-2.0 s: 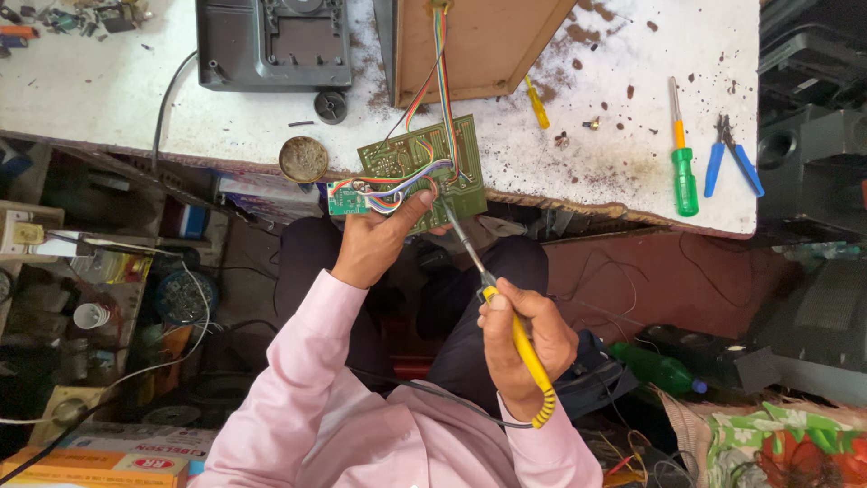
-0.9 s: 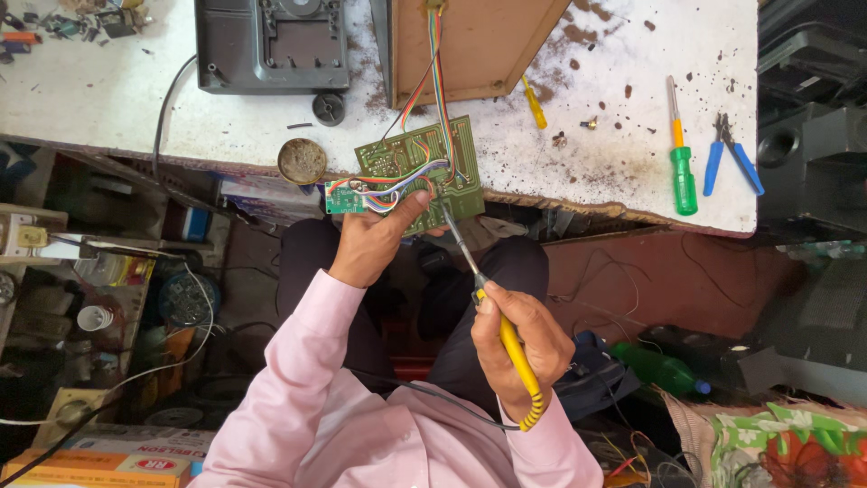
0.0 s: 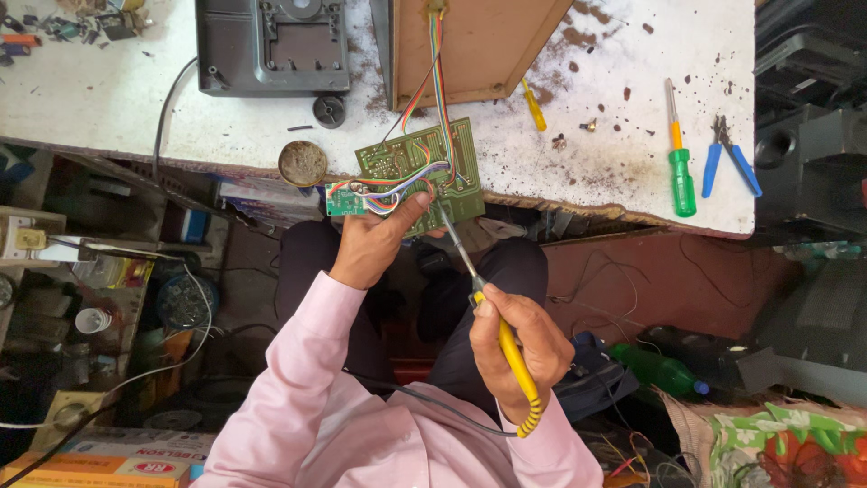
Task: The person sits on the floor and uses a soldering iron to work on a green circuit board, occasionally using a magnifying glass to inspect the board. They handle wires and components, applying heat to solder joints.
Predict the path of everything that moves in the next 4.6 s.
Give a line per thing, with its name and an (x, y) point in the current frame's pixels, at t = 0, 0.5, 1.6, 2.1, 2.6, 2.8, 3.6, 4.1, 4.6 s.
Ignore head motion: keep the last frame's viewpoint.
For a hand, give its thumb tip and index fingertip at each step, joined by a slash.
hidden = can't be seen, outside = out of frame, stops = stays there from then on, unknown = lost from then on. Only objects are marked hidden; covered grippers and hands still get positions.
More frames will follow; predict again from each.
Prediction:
yellow soldering iron: (492, 314) (495, 312) (493, 305) (519, 296) (532, 258) stops
right hand: (491, 300)/(495, 284) (494, 296)/(505, 286) (491, 290)/(494, 276) (526, 283)/(519, 276) (550, 247)/(534, 246) (549, 245)/(533, 245) (548, 241)/(533, 243) (551, 241)/(534, 242) (553, 248)/(536, 249)

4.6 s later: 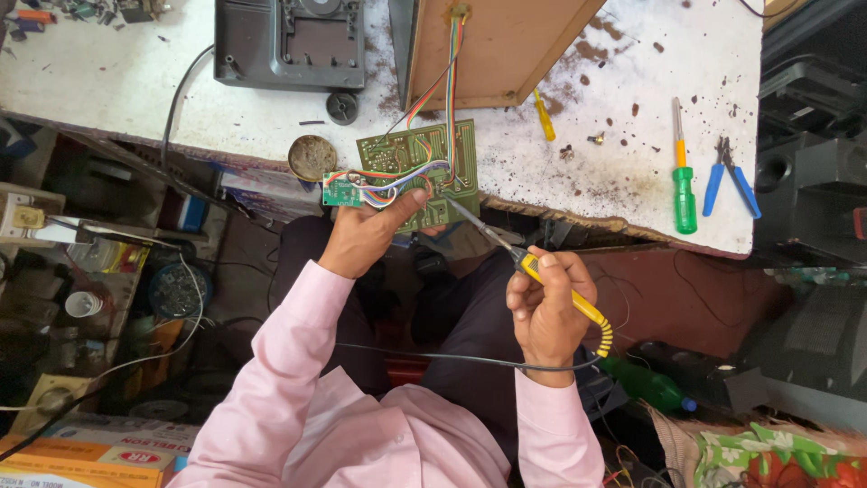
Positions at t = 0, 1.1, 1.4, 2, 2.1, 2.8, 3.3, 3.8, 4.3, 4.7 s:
yellow soldering iron: (536, 268) (533, 297) (548, 295) (430, 273) (332, 255) (157, 12) (164, 51) (73, 53) stops
green circuit board with wires: (419, 174) (422, 175) (427, 173) (432, 173) (432, 173) (432, 173) (432, 173) (432, 173) (424, 166) (447, 172)
small yellow screwdriver: (545, 117) (545, 117) (545, 117) (545, 117) (545, 117) (545, 117) (545, 117) (545, 117) (531, 95) (575, 129)
left hand: (421, 195)/(425, 179) (425, 199)/(428, 182) (428, 196)/(432, 175) outside/(524, 437) outside (425, 368)/(413, 332) (387, 328)/(370, 302) outside (422, 211)/(423, 183) (403, 202)/(409, 165)
right hand: (551, 257)/(534, 258) (545, 282)/(536, 277) (565, 290)/(559, 278) (452, 259)/(464, 241) (371, 225)/(380, 212) (178, 45)/(164, 1) (216, 106)/(193, 54) (422, 243)/(419, 241) (527, 109)/(541, 109) (563, 144)/(563, 149)

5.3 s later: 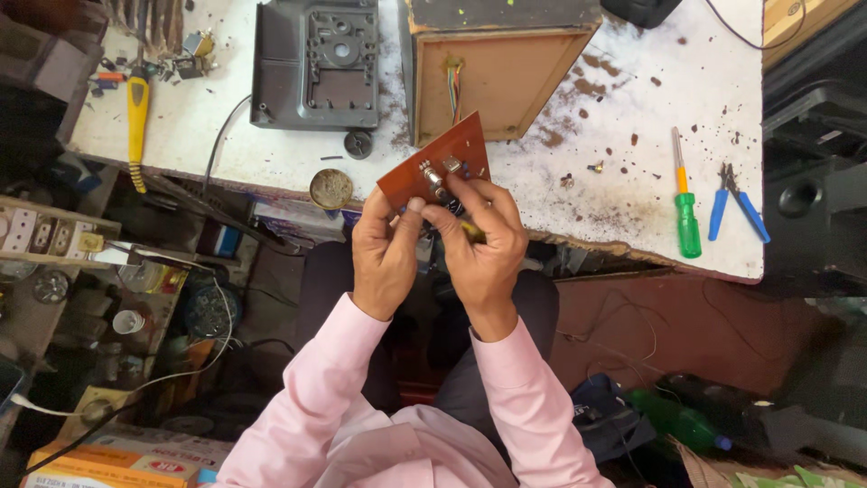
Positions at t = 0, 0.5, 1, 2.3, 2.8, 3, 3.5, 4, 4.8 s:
green circuit board with wires: (436, 169) (443, 170) (443, 174) (448, 196) (452, 191) (458, 193) stops
small yellow screwdriver: (470, 230) (474, 226) (557, 237) (634, 211) (520, 230) (531, 219) (492, 243) (485, 237) (486, 236)
small metal potentiometer: (448, 201) (460, 200) (519, 186) (634, 142) stops
left hand: (418, 207)/(416, 174) (417, 200)/(419, 171) (401, 187)/(420, 174) (478, 266)/(490, 235) (444, 196)/(435, 145) (452, 203)/(446, 152) (457, 219)/(446, 157) (455, 218)/(443, 155) (452, 218)/(438, 155)
right hand: (432, 207)/(455, 177) (445, 197)/(460, 181) (518, 193)/(528, 181) (603, 190)/(600, 199) (495, 221)/(507, 206) (516, 223)/(525, 203) (497, 246)/(500, 233) (490, 250)/(494, 234) (487, 242)/(493, 227)

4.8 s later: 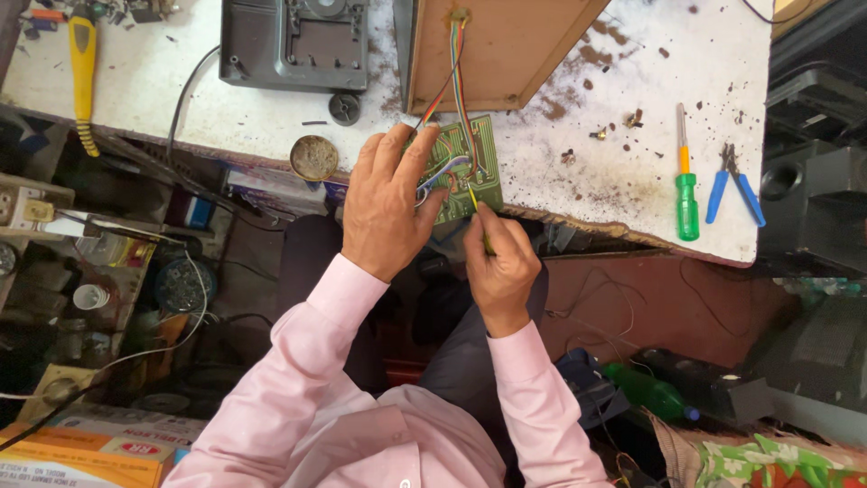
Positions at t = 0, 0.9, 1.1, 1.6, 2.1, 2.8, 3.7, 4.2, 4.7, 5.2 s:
small yellow screwdriver: (478, 213) (475, 210) (476, 210) (471, 210) (492, 212) (509, 221) (615, 210) (636, 181) (639, 184) (643, 188)
small metal potentiometer: (599, 133) (599, 133) (599, 133) (599, 133) (599, 133) (599, 133) (599, 133) (599, 133) (595, 133) (608, 210)
left hand: (441, 192)/(428, 125) (442, 192)/(429, 122) (443, 193)/(429, 123) (440, 194)/(426, 125) (439, 192)/(425, 122) (438, 188)/(426, 121) (405, 270)/(430, 250) (384, 323)/(400, 290) (422, 334)/(433, 304) (505, 297)/(517, 268)
right hand: (476, 219)/(483, 203) (470, 215)/(477, 200) (470, 215)/(478, 201) (471, 213)/(478, 199) (487, 217)/(497, 205) (511, 233)/(505, 228) (621, 215)/(617, 217) (626, 184)/(635, 178) (583, 137)/(582, 123) (604, 210)/(601, 191)

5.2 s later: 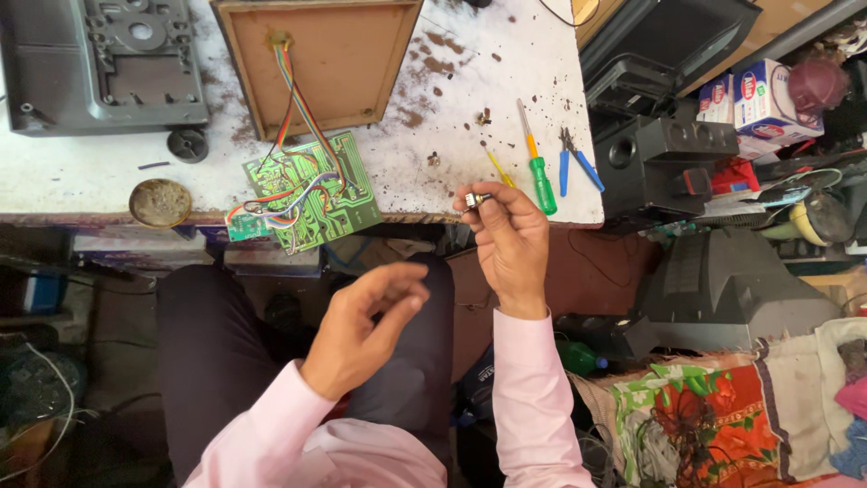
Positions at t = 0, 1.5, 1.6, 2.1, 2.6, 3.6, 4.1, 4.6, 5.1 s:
green circuit board with wires: (314, 190) (314, 190) (314, 190) (316, 176) (284, 165) (298, 171) (310, 173) stops
small metal potentiometer: (474, 201) (447, 228) (447, 229) (382, 229) (298, 187) (291, 188) (293, 196) (301, 197) (305, 196)
left hand: (416, 303)/(422, 272) (387, 278)/(398, 238) (386, 239)/(397, 194) (317, 222)/(298, 169) (272, 209)/(288, 178) (303, 227)/(310, 182) (310, 230)/(317, 188) (322, 232)/(329, 190) (322, 234)/(328, 189)
right hand: (487, 202)/(480, 186) (481, 231)/(479, 224) (480, 232)/(478, 225) (406, 238)/(406, 222) (322, 198)/(329, 184) (331, 203)/(338, 193) (334, 207)/(343, 188) (342, 209)/(347, 191) (345, 207)/(354, 186)

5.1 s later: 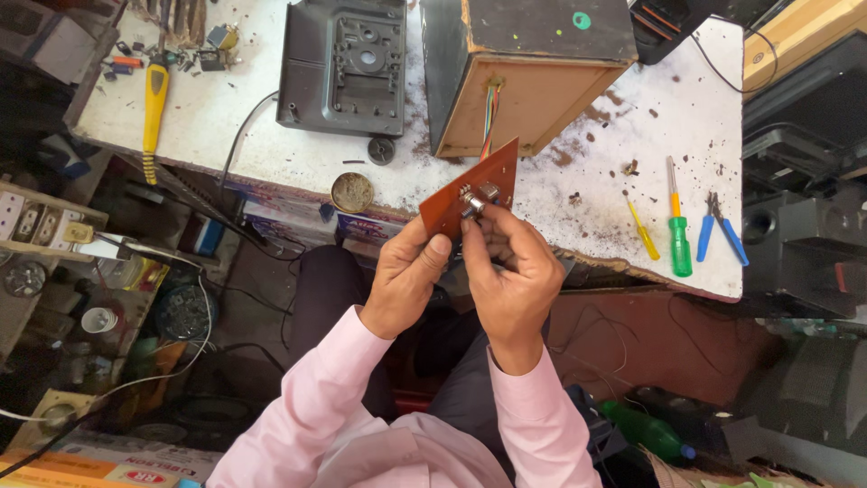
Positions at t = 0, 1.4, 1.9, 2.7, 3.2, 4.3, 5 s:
green circuit board with wires: (469, 192) (481, 221) (474, 218) (463, 209) (466, 206) (471, 201) (473, 200)
small yellow screwdriver: (642, 230) (642, 230) (642, 230) (649, 213) (499, 196) (486, 209) (495, 242)
left hand: (443, 243)/(456, 204) (489, 319)/(476, 286) (475, 255)/(477, 236) (453, 212)/(454, 205) (463, 204)/(464, 200) (466, 203)/(469, 200) (468, 197)/(473, 195)
right hand: (471, 224)/(484, 206) (539, 246)/(518, 237) (532, 252)/(507, 245) (653, 224)/(658, 220) (498, 199)/(503, 190) (486, 209)/(488, 207) (494, 240)/(507, 234)

